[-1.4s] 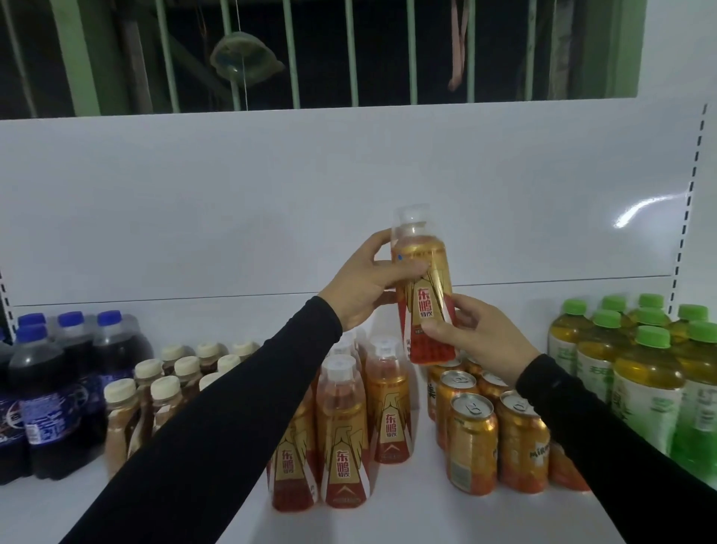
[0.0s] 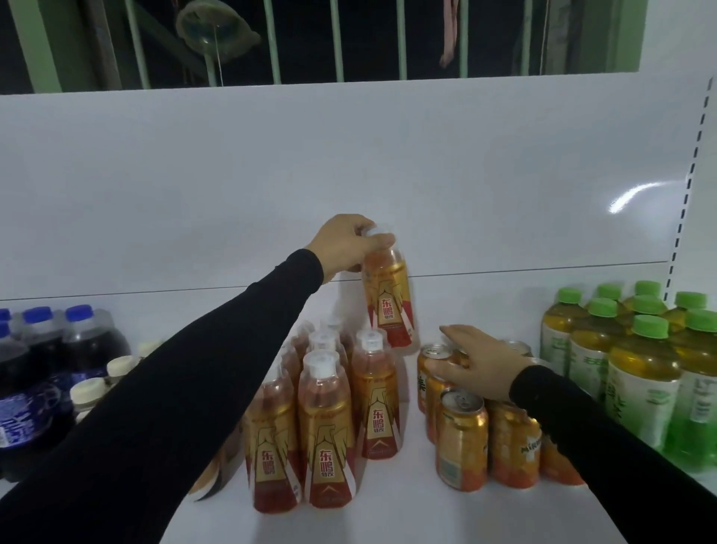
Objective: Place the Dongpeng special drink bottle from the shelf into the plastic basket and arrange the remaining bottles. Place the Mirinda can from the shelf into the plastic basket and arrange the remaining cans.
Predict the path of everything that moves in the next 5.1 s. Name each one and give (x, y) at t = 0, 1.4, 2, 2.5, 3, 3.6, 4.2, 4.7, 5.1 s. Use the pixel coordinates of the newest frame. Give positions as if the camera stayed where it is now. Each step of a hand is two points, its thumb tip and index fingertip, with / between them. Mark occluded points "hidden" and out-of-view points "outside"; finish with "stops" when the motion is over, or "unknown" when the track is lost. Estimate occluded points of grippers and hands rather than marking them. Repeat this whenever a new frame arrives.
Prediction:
Dongpeng gold and red drink bottle: (388, 292) (383, 339) stops
orange Mirinda can: (462, 442) (462, 442) (462, 442) (473, 440) (479, 468) (494, 466) (489, 464) (500, 453) (504, 446)
left hand: (391, 237)/(380, 241) (403, 282)/(393, 268) (452, 411)/(426, 377) (503, 446)/(466, 396) (509, 475)/(456, 421) (490, 457)/(452, 418) (484, 436)/(450, 407) (482, 406)/(466, 382) (476, 384)/(479, 382)
right hand: (424, 360)/(440, 322) (433, 355)/(439, 328) (511, 407)/(522, 363) (526, 478)/(524, 425) outside/(484, 446) (509, 520)/(481, 447) (495, 512)/(483, 447) (524, 495)/(487, 438) (564, 496)/(494, 435)

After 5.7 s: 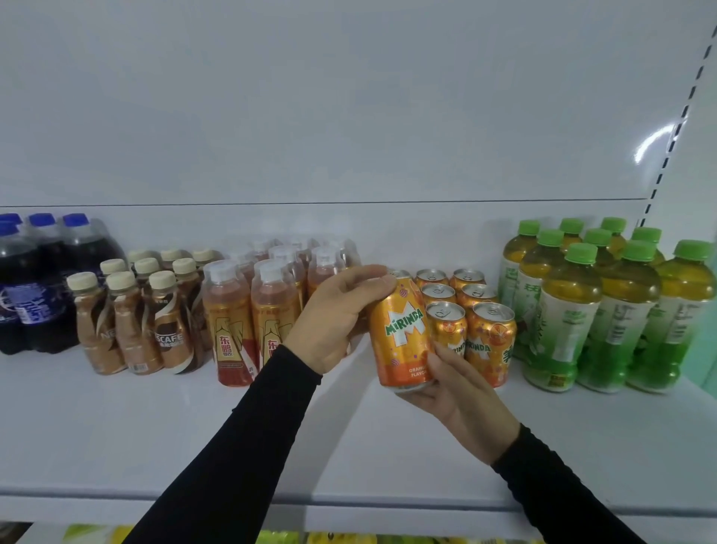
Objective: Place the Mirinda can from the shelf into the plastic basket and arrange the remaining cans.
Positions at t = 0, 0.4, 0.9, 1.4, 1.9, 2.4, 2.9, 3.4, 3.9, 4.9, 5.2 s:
orange Mirinda can: (401, 335) (398, 329) (394, 311) (394, 310) (381, 317) (400, 318) (375, 339) (572, 434) outside outside outside
left hand: (390, 281)/(392, 273) (393, 266)/(385, 267) (389, 277)/(382, 270) (380, 273)/(397, 294) (373, 271)/(384, 286) (396, 343)/(400, 279) (382, 361)/(375, 310) (558, 433)/(553, 379) outside outside outside
right hand: (423, 363)/(401, 336) (405, 357)/(402, 328) (405, 350)/(412, 290) (378, 359)/(408, 283) (382, 370)/(394, 295) (376, 367)/(395, 308) (382, 386)/(401, 323) (642, 527)/(703, 454) unknown

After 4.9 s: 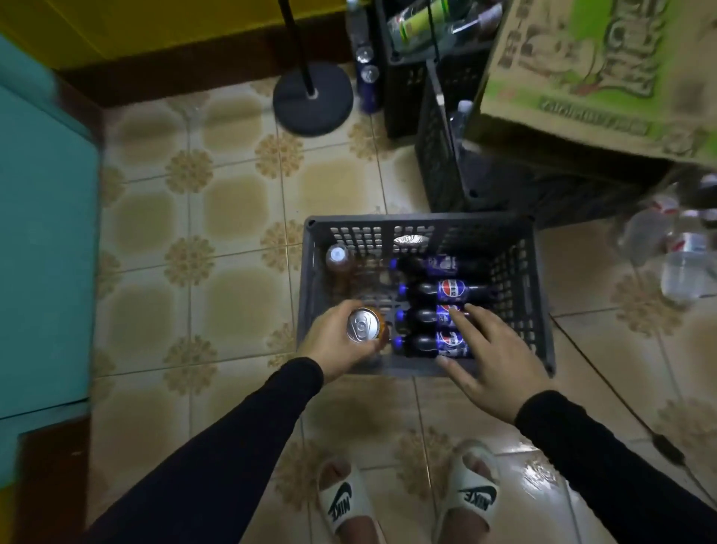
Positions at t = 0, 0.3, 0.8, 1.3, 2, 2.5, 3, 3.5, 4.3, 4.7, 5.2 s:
orange Mirinda can: (367, 326) (381, 332) (384, 340) (380, 348) (380, 348) hidden hidden hidden hidden hidden hidden
left hand: (382, 342)/(363, 306) (389, 344)/(380, 324) (391, 356)/(384, 328) (358, 289)/(354, 273) unknown
right hand: (438, 352)/(452, 307) (426, 348)/(440, 324) (431, 350)/(443, 336) (426, 331)/(442, 314) unknown

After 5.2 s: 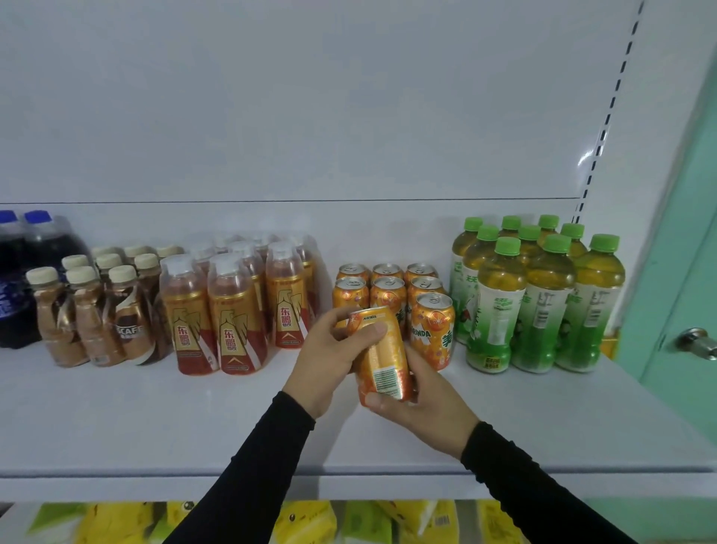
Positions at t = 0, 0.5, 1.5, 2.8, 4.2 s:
orange Mirinda can: (380, 356) (383, 363) (382, 357) (379, 360) (375, 333)
left hand: (383, 326)/(365, 308) (385, 331)/(366, 312) (382, 320)/(374, 314) (375, 323)/(367, 311) (365, 290)/(365, 308)
right hand: (363, 396)/(373, 348) (374, 399)/(379, 348) (384, 380)/(379, 346) (375, 389)/(383, 342) (367, 383)/(387, 306)

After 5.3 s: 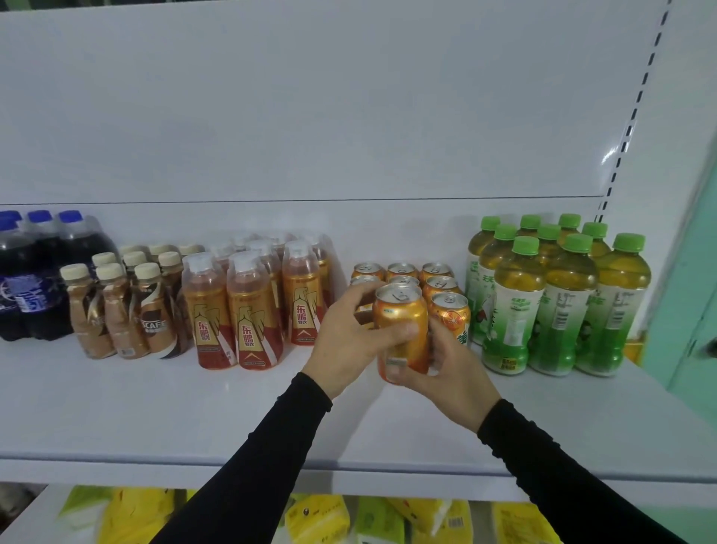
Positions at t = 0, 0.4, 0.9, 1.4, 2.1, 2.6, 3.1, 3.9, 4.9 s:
orange Mirinda can: (401, 333) (419, 340) (394, 357) (393, 332) (448, 347) outside hidden outside outside
left hand: (414, 328)/(392, 286) (412, 361)/(406, 311) (408, 326)/(396, 291) (374, 275)/(366, 288) (452, 329)/(439, 303) outside unknown
right hand: (387, 370)/(402, 315) (394, 380)/(413, 320) (392, 382)/(388, 339) (416, 346)/(406, 323) (472, 383)/(481, 332) outside unknown

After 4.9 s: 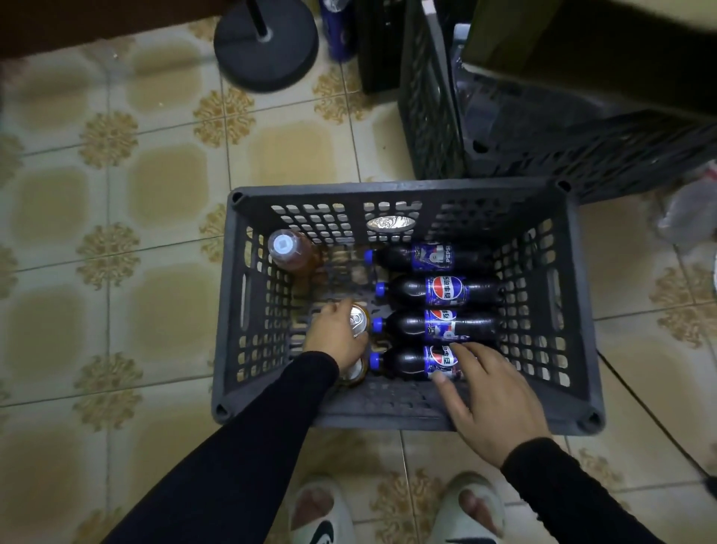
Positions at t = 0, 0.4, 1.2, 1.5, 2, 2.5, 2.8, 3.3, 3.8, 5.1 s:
left hand: (363, 333)/(350, 299) (238, 210)/(240, 203) unknown
right hand: (442, 374)/(456, 357) (423, 268)/(460, 223) unknown

